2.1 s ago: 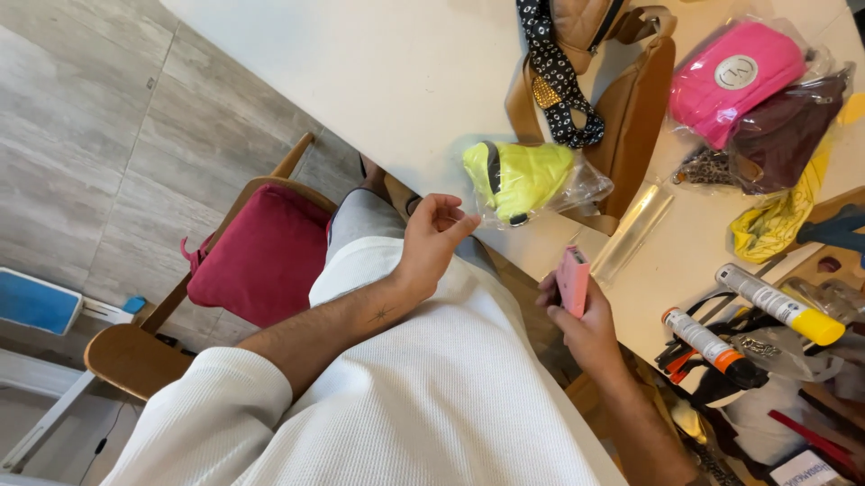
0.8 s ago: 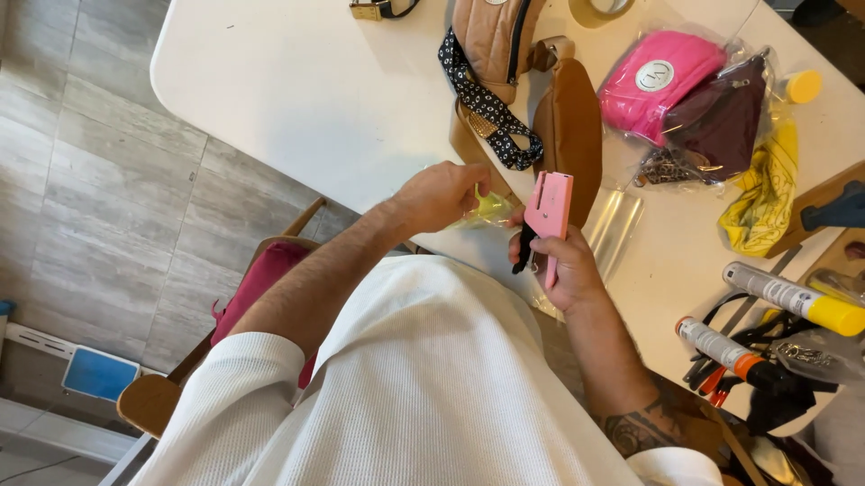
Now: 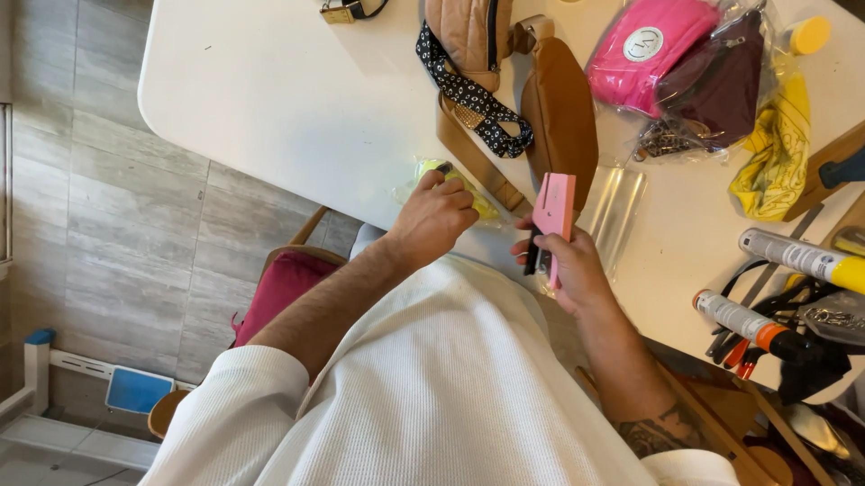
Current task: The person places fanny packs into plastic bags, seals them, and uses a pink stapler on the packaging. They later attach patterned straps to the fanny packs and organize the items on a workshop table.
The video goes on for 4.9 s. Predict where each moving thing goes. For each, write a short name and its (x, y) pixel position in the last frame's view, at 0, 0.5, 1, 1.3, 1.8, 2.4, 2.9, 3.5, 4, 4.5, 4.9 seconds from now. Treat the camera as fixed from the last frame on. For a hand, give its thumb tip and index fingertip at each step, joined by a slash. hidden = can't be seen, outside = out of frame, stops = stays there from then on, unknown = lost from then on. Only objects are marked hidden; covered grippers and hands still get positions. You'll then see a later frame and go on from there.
neon yellow fanny pack in plastic bag: (453, 193) (439, 182) (429, 185) (422, 187) (419, 187) (424, 186) (423, 181) (431, 177) (433, 180) stops
pink stapler: (551, 220) (521, 225) (501, 225) (496, 229) (490, 230) (507, 227) (506, 247) (535, 233) (512, 233) (496, 236) (502, 237)
left hand: (471, 213)/(464, 222) (477, 208)/(472, 219) (482, 208)/(477, 218) (482, 208)/(476, 219) (477, 212)/(473, 223) (474, 208)/(473, 221) (479, 212)/(469, 223) (493, 227)/(477, 220) (473, 219)/(471, 232) (489, 217)/(477, 230) (487, 215)/(477, 228)
right hand: (534, 239)/(524, 225) (561, 214)/(547, 198) (534, 210)/(527, 195) (526, 218)/(523, 202) (520, 215)/(518, 202) (542, 225)/(536, 198) (507, 260)/(491, 226) (526, 258)/(516, 226) (547, 214)/(535, 203) (524, 218)/(523, 210) (536, 231)/(540, 232)

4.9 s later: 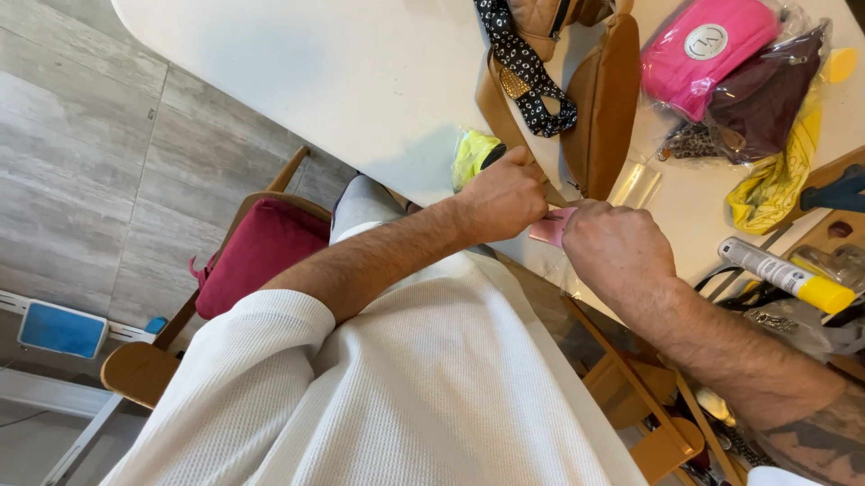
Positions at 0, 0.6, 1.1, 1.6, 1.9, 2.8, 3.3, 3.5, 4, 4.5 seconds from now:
neon yellow fanny pack in plastic bag: (477, 158) (496, 169) (459, 209) (500, 206) (651, 205) (753, 174) stops
pink stapler: (551, 227) (642, 267) (624, 277) (614, 275) stops
clear plastic bag: hidden hidden hidden hidden hidden (624, 213) (712, 250) (593, 199) (482, 74) (461, 74)
left hand: (537, 201)/(524, 213) (508, 240)/(534, 195) (425, 194)/(406, 185) (495, 225)/(495, 179) (611, 271)/(651, 194) (508, 252)/(504, 224) (499, 245)/(496, 218) (538, 223)/(542, 185) (436, 108)/(443, 98) (375, 36)/(386, 33)
right hand: (595, 228)/(597, 229) (631, 292)/(653, 273) (600, 273)/(615, 288) (555, 243)/(548, 233) (668, 227)/(680, 219) (616, 243)/(633, 237) (721, 259)/(717, 256) (634, 227)/(632, 217) (512, 110)/(507, 112) (498, 118)/(518, 117)

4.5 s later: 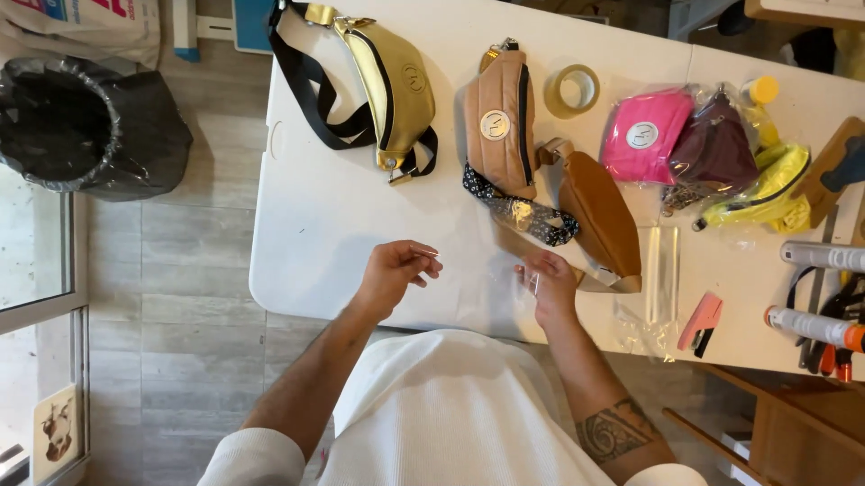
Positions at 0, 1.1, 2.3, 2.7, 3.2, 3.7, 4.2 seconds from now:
clear plastic bag: (489, 250) (609, 251) (402, 223) (409, 217) stops
tan quilted fanny pack: (501, 124) (501, 124) (501, 124) (496, 120) (551, 170) (540, 202) (503, 201)
black and white patterned strap: (520, 212) (520, 212) (520, 212) (520, 212) (503, 246) (486, 280) (514, 145)
left hand: (430, 261)/(436, 257) (564, 294)/(565, 302) (360, 198)/(340, 212) (361, 248)/(334, 222) (493, 219)/(488, 149) (527, 302)/(536, 281) (507, 262)/(517, 255)
right hand: (527, 259)/(540, 251) (549, 269)/(531, 254) (497, 246)/(495, 249) (514, 120)/(523, 121) (610, 189)/(608, 199) (595, 177)/(592, 185) (503, 274)/(510, 275)

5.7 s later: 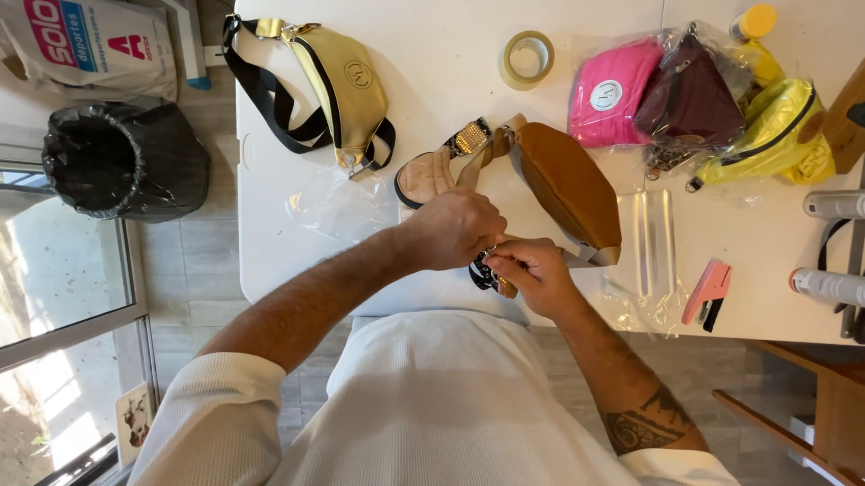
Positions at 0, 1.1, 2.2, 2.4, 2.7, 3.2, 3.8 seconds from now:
tan quilted fanny pack: (430, 181) (352, 237) (405, 288) (384, 289) (365, 286) (377, 263) (438, 128)
black and white patterned strap: (489, 270) (487, 239) (481, 249) (478, 246) (480, 245) (508, 310) (526, 292)
left hand: (501, 240)/(475, 242) (246, 230)/(240, 259) (473, 259)/(467, 268) (471, 263)/(462, 274) (474, 267)/(462, 279) (456, 275)/(478, 261) (531, 234)/(543, 230)
right hand: (490, 260)/(488, 270) (474, 214)/(479, 212) (476, 278)/(471, 281) (476, 280)/(472, 280) (480, 274)/(478, 275) (527, 244)/(523, 238) (564, 264)/(565, 259)

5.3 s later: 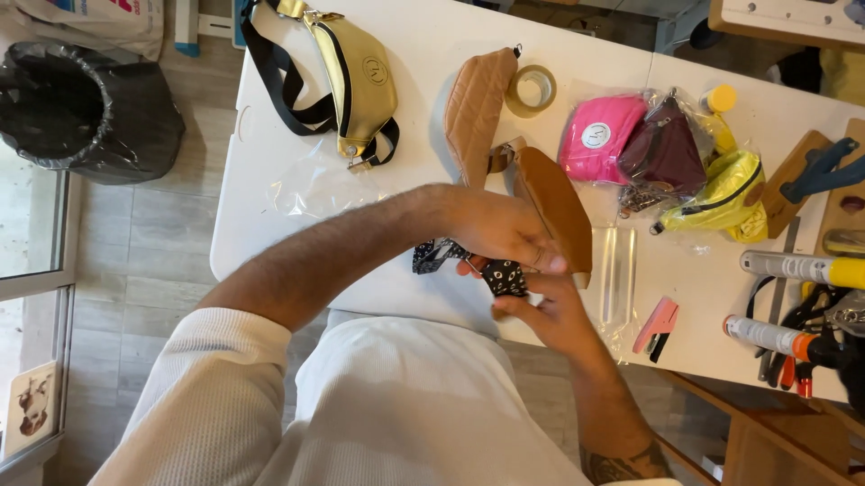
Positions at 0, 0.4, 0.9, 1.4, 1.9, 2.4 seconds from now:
black and white patterned strap: (473, 265) (541, 268) (521, 220) (464, 234) (538, 227) (532, 221)
left hand: (561, 264)/(513, 272) (516, 177)/(472, 179) (485, 244)/(521, 284) (434, 193)/(436, 226) (503, 260)/(514, 255) (470, 261)/(493, 255)
right hand: (487, 298)/(497, 290) (647, 386)/(615, 408) (604, 216)/(579, 193) (543, 255)/(555, 255) (574, 245)/(533, 249) (540, 214)/(575, 204)

